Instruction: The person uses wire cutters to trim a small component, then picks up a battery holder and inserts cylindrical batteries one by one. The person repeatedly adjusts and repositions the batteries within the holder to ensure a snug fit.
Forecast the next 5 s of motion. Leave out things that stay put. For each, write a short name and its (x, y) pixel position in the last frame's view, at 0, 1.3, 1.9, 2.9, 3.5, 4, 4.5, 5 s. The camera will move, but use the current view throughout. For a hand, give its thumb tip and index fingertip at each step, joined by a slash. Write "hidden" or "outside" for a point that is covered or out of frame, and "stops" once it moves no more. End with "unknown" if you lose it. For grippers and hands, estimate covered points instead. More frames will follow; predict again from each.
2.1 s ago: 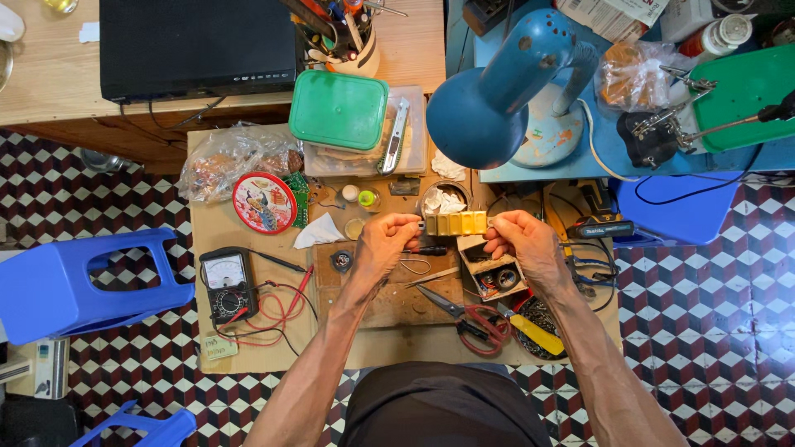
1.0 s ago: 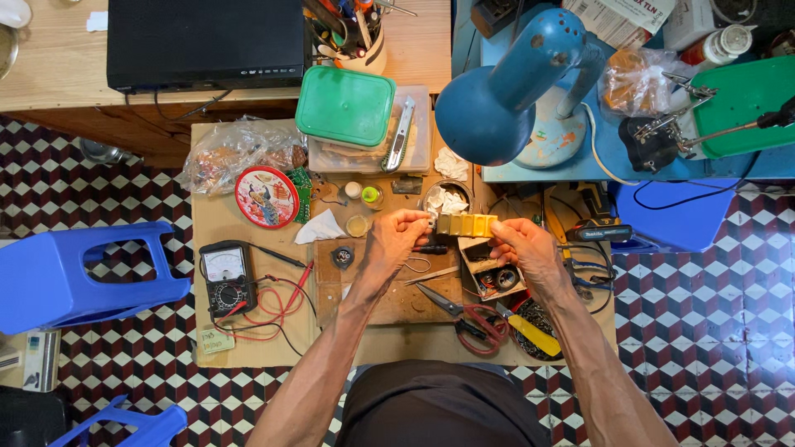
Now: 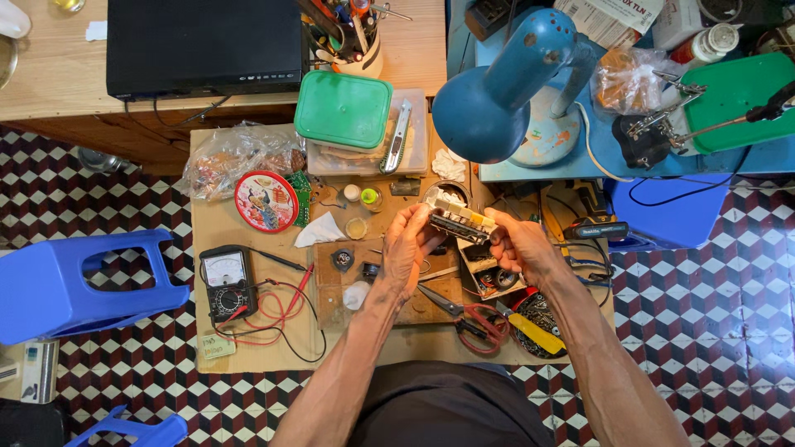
metal holder assembly with yellow blocks: (461, 222) (475, 195) (470, 198) (466, 210) (456, 208) (457, 216) (454, 216) (430, 205)
left hand: (420, 210)/(425, 208) (447, 179)/(447, 171) (459, 194)/(451, 178) (469, 240)/(444, 178) (468, 240)/(428, 179) (460, 252)/(430, 188) (460, 252)/(427, 192) (443, 234)/(399, 180)
right hand: (491, 212)/(497, 240) (460, 208)/(473, 174) (492, 179)/(478, 174) (482, 193)/(475, 191) (471, 190)/(464, 189) (476, 194)/(463, 202) (476, 196)/(460, 198) (470, 225)/(465, 215)

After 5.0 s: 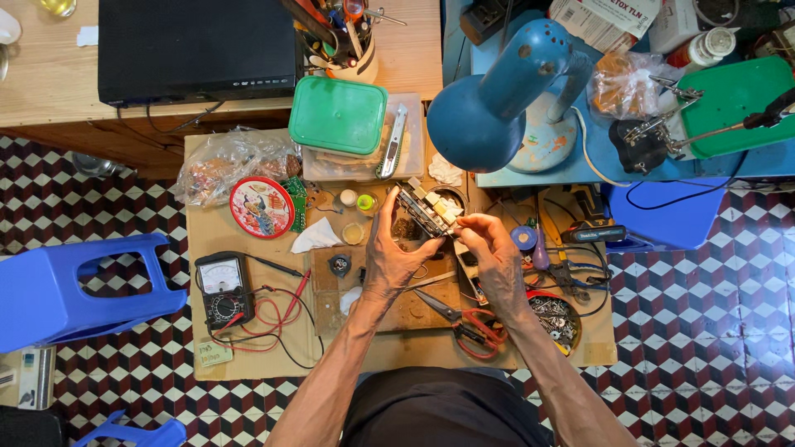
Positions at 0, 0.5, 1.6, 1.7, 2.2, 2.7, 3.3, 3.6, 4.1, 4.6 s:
metal holder assembly with yellow blocks: (427, 210) (429, 211) (442, 218) (442, 218) (428, 213) stops
left hand: (440, 239)/(395, 186) (443, 243)/(399, 188) (448, 253)/(412, 189) (449, 253)/(412, 189) (440, 245)/(396, 192) (444, 250)/(403, 191) stops
right hand: (467, 230)/(462, 220) (466, 231)/(456, 222) (472, 214)/(453, 214) (472, 214)/(452, 215) (478, 227)/(462, 219) (473, 229)/(459, 226) (466, 224)/(450, 220) (467, 224)/(452, 223) (474, 226)/(457, 216) (464, 238)/(455, 229)

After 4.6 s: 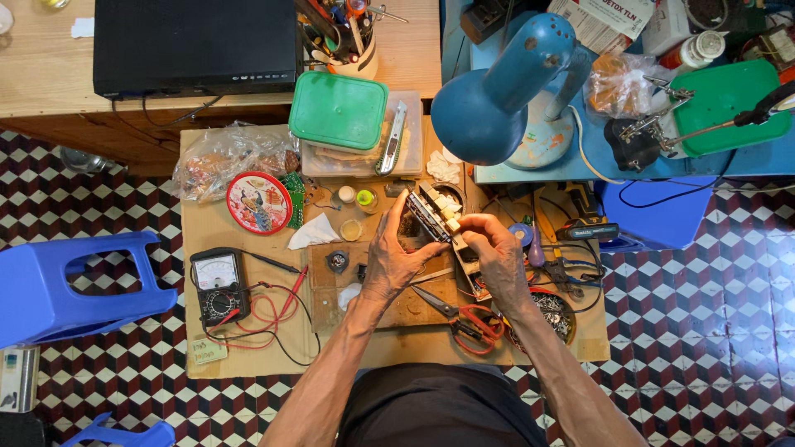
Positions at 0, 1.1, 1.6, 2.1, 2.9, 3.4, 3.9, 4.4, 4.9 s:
metal holder assembly with yellow blocks: (434, 215) (455, 230) (459, 238) (458, 235) (436, 215) (439, 217) (463, 197) (460, 192) (443, 188)
left hand: (445, 247)/(405, 188) (464, 271)/(427, 201) (460, 275)/(431, 207) (457, 273)/(430, 207) (450, 246)/(406, 195) (447, 249)/(410, 194) (462, 240)/(438, 180) (466, 226)/(428, 172) (460, 216)/(412, 170)
right hand: (469, 233)/(459, 225) (479, 210)/(464, 200) (484, 213)/(467, 203) (486, 209)/(473, 199) (492, 223)/(479, 214) (467, 230)/(472, 207) (452, 201)/(465, 173) (457, 192)/(468, 169) (477, 214)/(480, 193)

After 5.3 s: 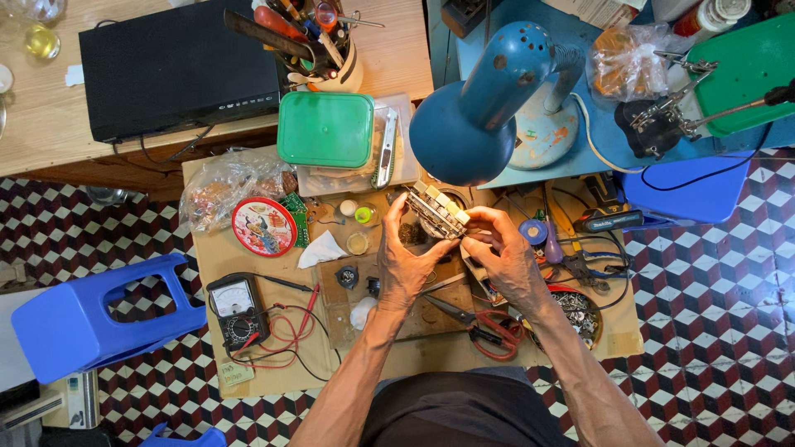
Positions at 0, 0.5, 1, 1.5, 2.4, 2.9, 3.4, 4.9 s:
metal holder assembly with yellow blocks: (437, 211) (439, 216) (442, 223) (441, 228) (440, 229) (441, 230) (442, 231) (422, 239)
small yellow plastic cap: hidden hidden hidden (459, 226) (456, 230) (459, 229) (460, 229) (472, 217)
left hand: (454, 241)/(404, 196) (458, 248)/(408, 199) (456, 258)/(409, 205) (461, 262)/(411, 207) (455, 264)/(409, 211) (455, 261)/(410, 211) (457, 264)/(413, 212) (438, 271)/(392, 220)
right hand: (466, 243)/(467, 215) (472, 235)/(475, 206) (482, 213)/(467, 208) (465, 232)/(464, 219) (463, 235)/(463, 220) (464, 233)/(463, 217) (466, 236)/(459, 222) (493, 211)/(480, 214)

